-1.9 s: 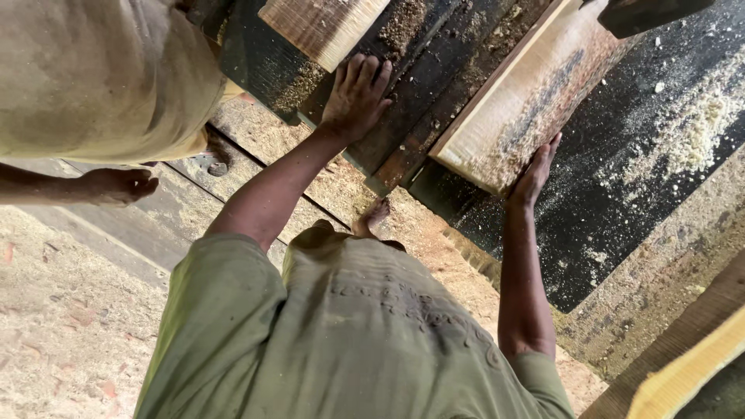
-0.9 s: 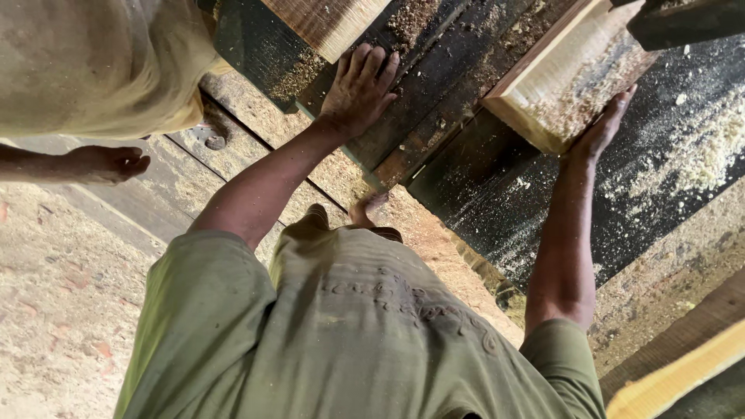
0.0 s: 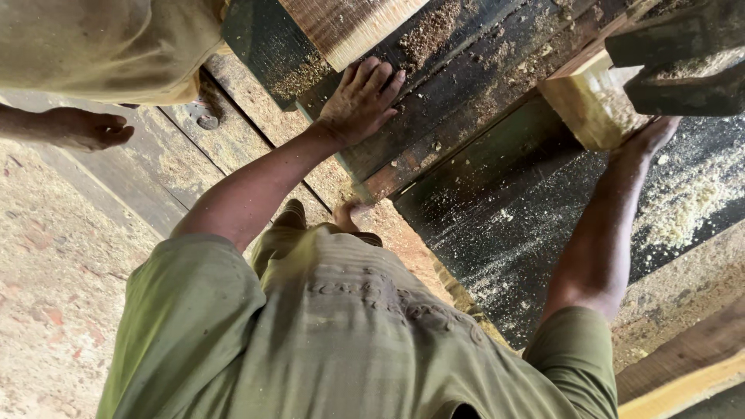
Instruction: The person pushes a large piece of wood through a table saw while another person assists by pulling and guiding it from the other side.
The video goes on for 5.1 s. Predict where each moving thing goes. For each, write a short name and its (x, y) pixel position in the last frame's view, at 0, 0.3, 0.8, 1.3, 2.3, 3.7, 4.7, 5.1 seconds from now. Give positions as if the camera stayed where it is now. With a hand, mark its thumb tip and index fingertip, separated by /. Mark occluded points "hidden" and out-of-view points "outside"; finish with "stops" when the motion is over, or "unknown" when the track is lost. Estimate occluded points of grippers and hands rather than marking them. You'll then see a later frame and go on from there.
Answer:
long rough wooden slab with bark edge: (596, 102) (617, 96) hidden hidden (535, 266) (450, 229) (435, 234) (438, 230)
left hand: (393, 112)/(401, 72) (395, 114)/(402, 73) (412, 118)/(420, 79) (413, 120)/(424, 85) (437, 201)/(432, 177) (374, 249)/(375, 273) (369, 246)/(368, 251) (372, 243)/(372, 260)
right hand: (698, 94)/(680, 76) (700, 97)/(700, 86) (494, 265)/(521, 259) (493, 271)/(519, 269) (456, 296)/(530, 310) (439, 265)/(457, 257) (439, 255)/(455, 251) (444, 252)/(457, 249)

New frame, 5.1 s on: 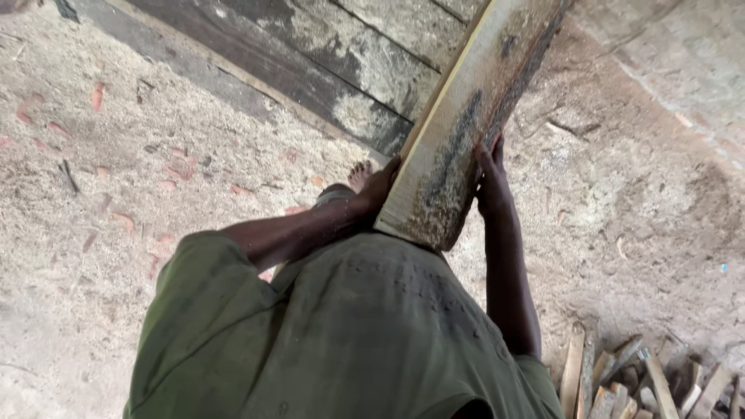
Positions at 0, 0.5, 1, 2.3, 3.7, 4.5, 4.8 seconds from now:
right hand: (481, 149)/(504, 138) (473, 157)/(501, 139) (473, 155)/(500, 139) (486, 6)/outside (496, 0)/outside outside outside

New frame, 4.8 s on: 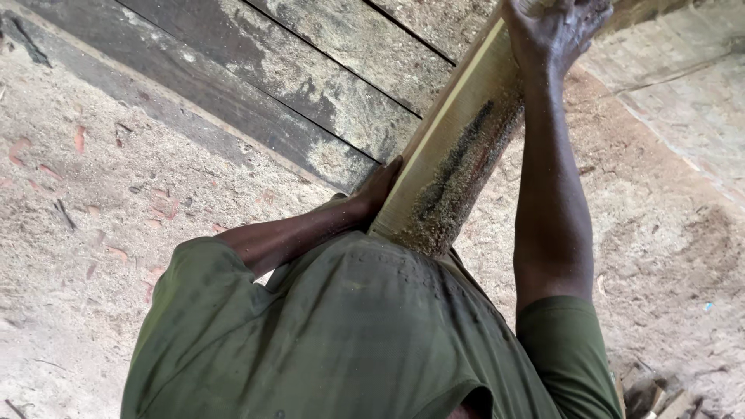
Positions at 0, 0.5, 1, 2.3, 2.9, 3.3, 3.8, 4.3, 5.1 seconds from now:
long rough wooden slab with bark edge: (471, 128) (472, 128) (473, 126) (477, 125) (480, 125) (481, 122) (484, 122) stops

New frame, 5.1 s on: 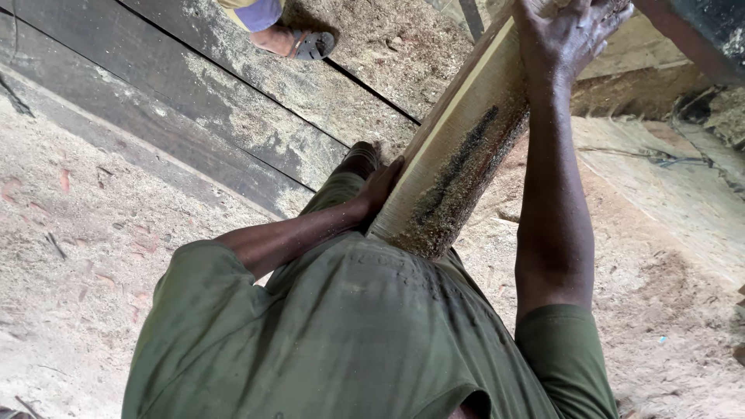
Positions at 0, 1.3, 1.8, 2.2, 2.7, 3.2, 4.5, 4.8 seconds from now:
long rough wooden slab with bark edge: (475, 126) (477, 132) (479, 127) (500, 114) (502, 124) (500, 129) (511, 144) (513, 158)
left hand: (397, 160)/(399, 187) (400, 168)/(400, 180) (395, 160)/(398, 188) (398, 167)/(399, 179) (404, 177)/(402, 169) (397, 170)/(402, 180) (405, 174)/(408, 198) (423, 199)/(421, 169)
right hand: (517, 0)/outside (525, 3)/outside (533, 3)/outside (511, 134)/(577, 102) (495, 169)/(548, 140) (490, 170)/(543, 139) (504, 192)/(557, 160) (474, 224)/(531, 185)

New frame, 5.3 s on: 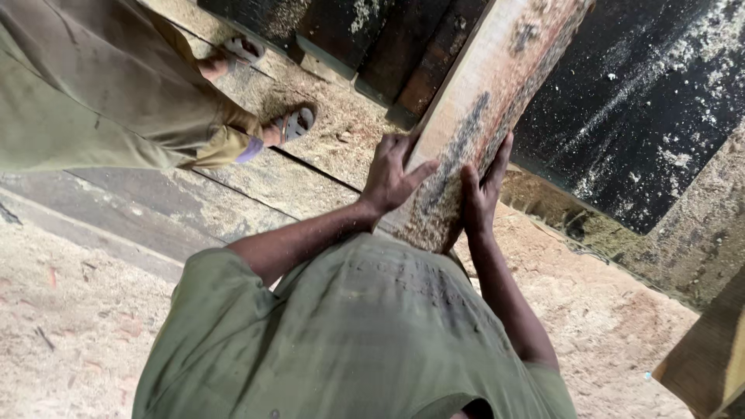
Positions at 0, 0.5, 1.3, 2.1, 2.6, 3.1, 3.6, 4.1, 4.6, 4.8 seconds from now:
long rough wooden slab with bark edge: (482, 116) (482, 79) (522, 11) outside outside outside outside hidden hidden hidden
left hand: (434, 166)/(417, 128) (402, 31)/outside (382, 1)/outside outside outside outside outside outside outside outside
right hand: (467, 166)/(512, 135) (479, 114)/(522, 85) (543, 56)/(552, 42) outside outside outside outside (620, 121)/(656, 111) (674, 26)/(722, 20) outside

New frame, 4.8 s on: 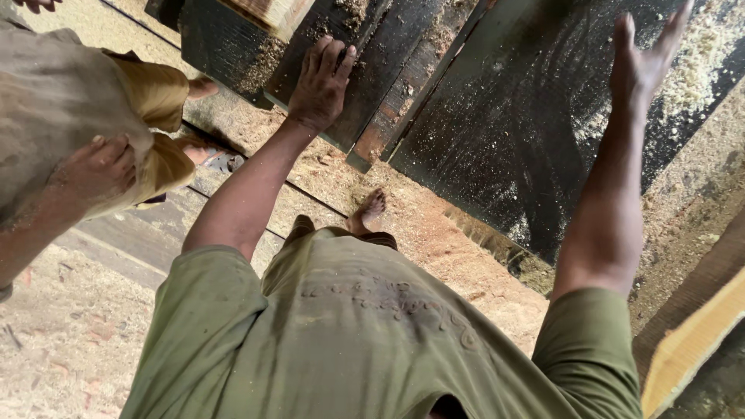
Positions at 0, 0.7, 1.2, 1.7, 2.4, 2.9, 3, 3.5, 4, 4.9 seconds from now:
long rough wooden slab with bark edge: hidden (480, 182) (440, 212) (431, 215) (415, 213) stops
left hand: (341, 75)/(350, 48) (378, 132)/(374, 112) (388, 231)/(400, 248) (381, 236)/(395, 247) (367, 247)/(374, 259) (375, 248)/(383, 255) (371, 247)/(381, 260) (364, 244)/(375, 254) stops
right hand: (623, 25)/(688, 5) (432, 218)/(505, 195) (433, 248)/(466, 227) (439, 230)/(453, 214) (422, 234)/(442, 216) (432, 224)/(445, 206) (429, 229)/(443, 213) (419, 231)/(439, 217) (420, 233)/(440, 219) (436, 168)/(477, 154)

